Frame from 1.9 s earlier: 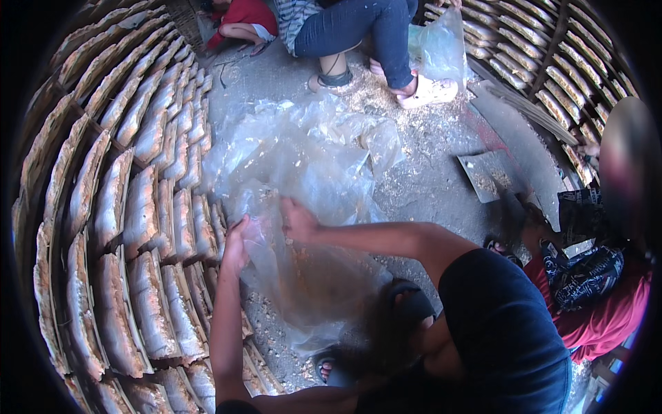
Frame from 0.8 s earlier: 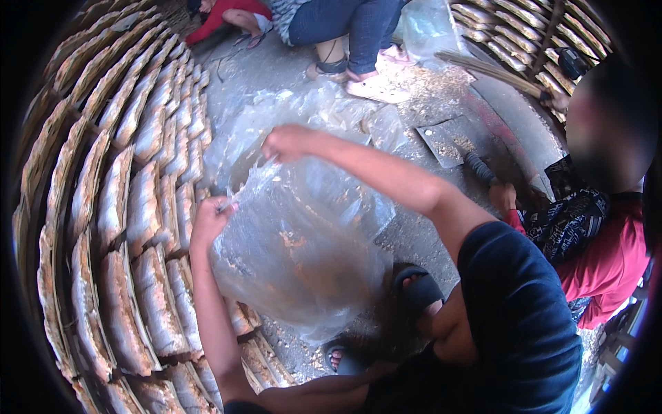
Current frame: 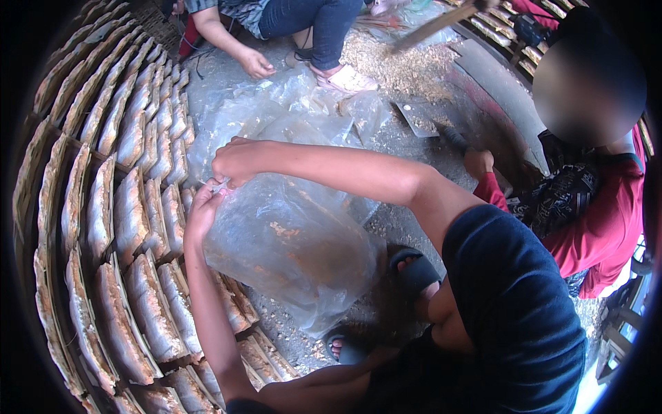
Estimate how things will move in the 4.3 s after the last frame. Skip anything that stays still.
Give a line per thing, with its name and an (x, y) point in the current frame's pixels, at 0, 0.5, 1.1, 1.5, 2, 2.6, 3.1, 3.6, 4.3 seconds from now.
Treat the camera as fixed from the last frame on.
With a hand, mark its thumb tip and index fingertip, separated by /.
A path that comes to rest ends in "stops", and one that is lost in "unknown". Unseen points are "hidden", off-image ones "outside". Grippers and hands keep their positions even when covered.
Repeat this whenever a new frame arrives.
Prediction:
translucent plastic sheet: (290, 240) (288, 236) (267, 234) (264, 225) (265, 233) (249, 226) (244, 221) (253, 223) (248, 216)
left hand: (224, 191)/(228, 185) (219, 188)/(221, 184) (204, 181)/(206, 180) (187, 187)/(190, 186) (168, 177)/(173, 180) (156, 171)/(161, 170) (140, 177)/(145, 175) (146, 182)/(146, 174) (131, 188)/(137, 185)
right hand: (235, 187)/(226, 181) (244, 166)/(233, 166) (244, 148)/(232, 128) (249, 138)/(248, 115) (228, 165)/(228, 158) (245, 172)/(245, 164) (247, 187)/(247, 179) (229, 173)/(225, 158) (265, 175)/(263, 162)

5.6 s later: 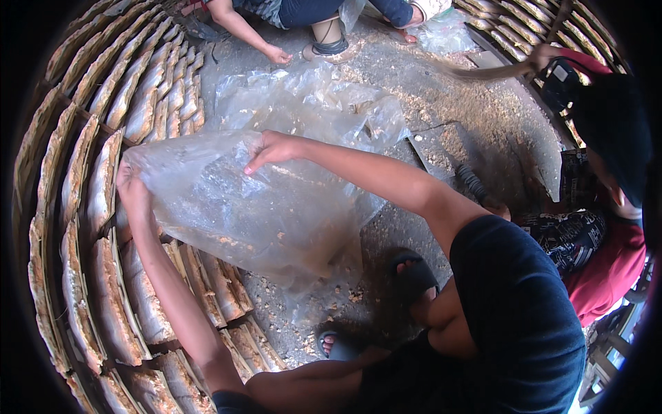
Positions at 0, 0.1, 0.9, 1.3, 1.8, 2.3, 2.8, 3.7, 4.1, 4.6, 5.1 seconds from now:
translucent plastic sheet: (248, 202) (247, 202) (240, 199) (243, 189) (239, 187) (233, 136) (258, 166) (256, 169) (256, 159) (249, 155) (240, 164)
left hand: (138, 167)/(141, 157) (133, 165)/(137, 153) (115, 174)/(119, 167) (122, 170)/(102, 168) (138, 158)/(129, 134) (108, 177)/(70, 168) (249, 157)/(245, 143) (220, 164)/(218, 155) (219, 159)/(211, 144) (212, 134)/(221, 134) (224, 148)/(215, 129)
right hand: (251, 172)/(254, 167) (249, 171)/(252, 166) (264, 166)/(264, 164) (285, 143)/(281, 141) (281, 154)/(294, 146) (277, 84)/(286, 81) (268, 149)/(265, 140) (282, 139)/(286, 131) (292, 101)/(295, 94) (264, 89)/(264, 77) (240, 119)/(236, 112)

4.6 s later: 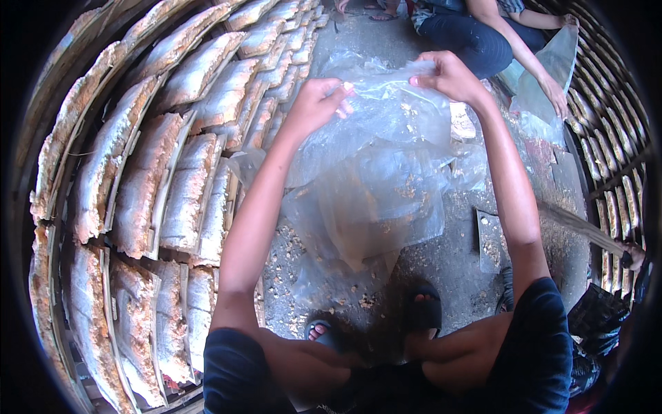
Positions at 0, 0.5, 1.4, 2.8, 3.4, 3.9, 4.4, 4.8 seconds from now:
translucent plastic sheet: (367, 129) (361, 132) (348, 117) (359, 91) (364, 115) (342, 129) (332, 125) (329, 118)
left hand: (347, 91)/(352, 96) (364, 110)/(354, 89) (299, 77)/(325, 74) (314, 55)/(326, 66) (344, 88)/(336, 86) (323, 82)/(323, 90) (312, 87)/(320, 95) (312, 88)/(320, 97)
right hand: (412, 84)/(414, 74) (382, 94)/(381, 87) (386, 84)/(392, 77) (372, 81)/(380, 52) (369, 69)/(382, 45) (353, 130)/(348, 119) (368, 148)/(362, 139) (366, 166)/(356, 149)

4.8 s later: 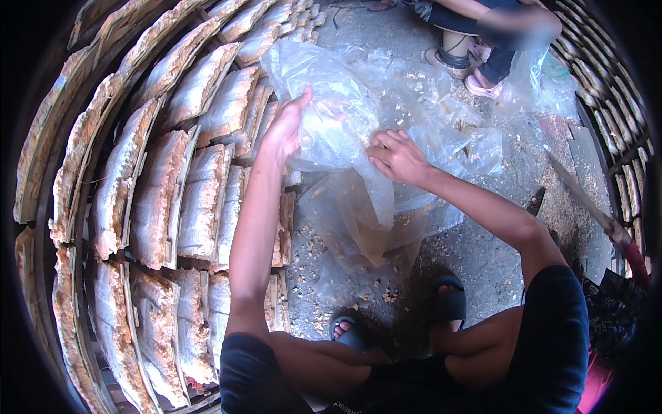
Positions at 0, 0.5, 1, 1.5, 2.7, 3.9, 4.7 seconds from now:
translucent plastic sheet: (333, 116) (331, 119) (330, 127) (345, 135) (391, 195) (359, 133) (374, 175)
left hand: (310, 88)/(322, 95) (303, 85)/(315, 91) (284, 88)/(297, 88) (287, 85)/(306, 86) (365, 260)/(371, 256) (306, 111)/(268, 88) (354, 112)/(343, 100)
right hand: (376, 159)/(363, 143) (391, 177)/(380, 156) (378, 159)/(399, 137) (392, 95)/(392, 74) (416, 233)/(403, 202) (410, 111)/(400, 95) (331, 92)/(318, 60)

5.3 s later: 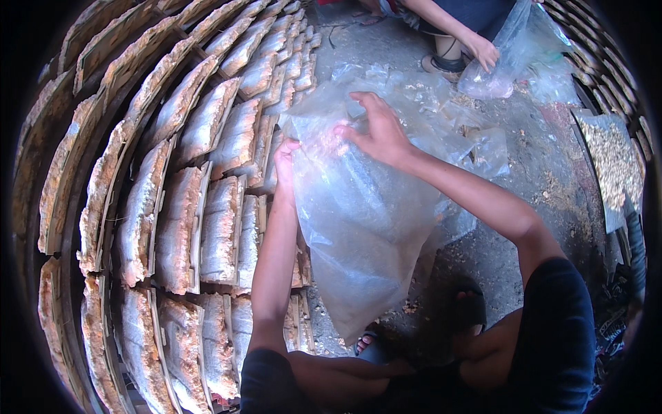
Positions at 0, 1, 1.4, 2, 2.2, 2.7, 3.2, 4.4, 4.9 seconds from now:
translucent plastic sheet: (357, 202) (369, 171) (393, 169) (363, 178) (357, 182) (365, 182) (348, 160) (347, 165) (371, 161)
left hand: (295, 143)/(324, 125) (284, 149)/(281, 142) (370, 141)/(338, 99) (330, 120)/(341, 121) (318, 127)/(332, 130) (318, 122)/(335, 123) (293, 121)/(310, 122) (306, 128)/(317, 134) (314, 128)/(321, 134)
right hand: (343, 128)/(357, 96) (379, 107)/(383, 99) (393, 119)/(403, 108) (360, 178)/(343, 153) (360, 182)/(338, 159) (370, 172)/(338, 150) (363, 140)/(355, 120) (364, 97)/(365, 87) (380, 88)/(380, 85)

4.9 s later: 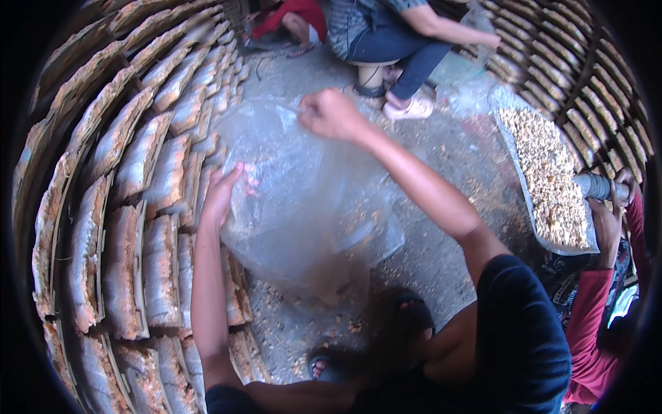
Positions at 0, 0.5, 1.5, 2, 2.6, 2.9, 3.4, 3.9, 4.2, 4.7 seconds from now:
translucent plastic sheet: (295, 191) (333, 142) (383, 134) (355, 172) (330, 190) (340, 171) (366, 190) (372, 209) (376, 247) (374, 250)
left hand: (240, 163)/(247, 169) (272, 205)/(272, 198) (246, 148)/(236, 149) (260, 151)/(257, 153) (274, 170)/(271, 163) (254, 153)/(249, 141) (269, 213)/(278, 205) (291, 168)/(285, 153) (327, 267)/(328, 246) (364, 254)/(359, 233)
right hand: (302, 121)/(302, 118) (418, 58)/(409, 52) (518, 95)/(515, 90) (457, 181)/(449, 172) (398, 182)/(397, 183) (437, 100)/(436, 98) (485, 180)/(484, 175) (473, 139)/(477, 146) (456, 177)/(459, 175) (457, 193)/(459, 191)

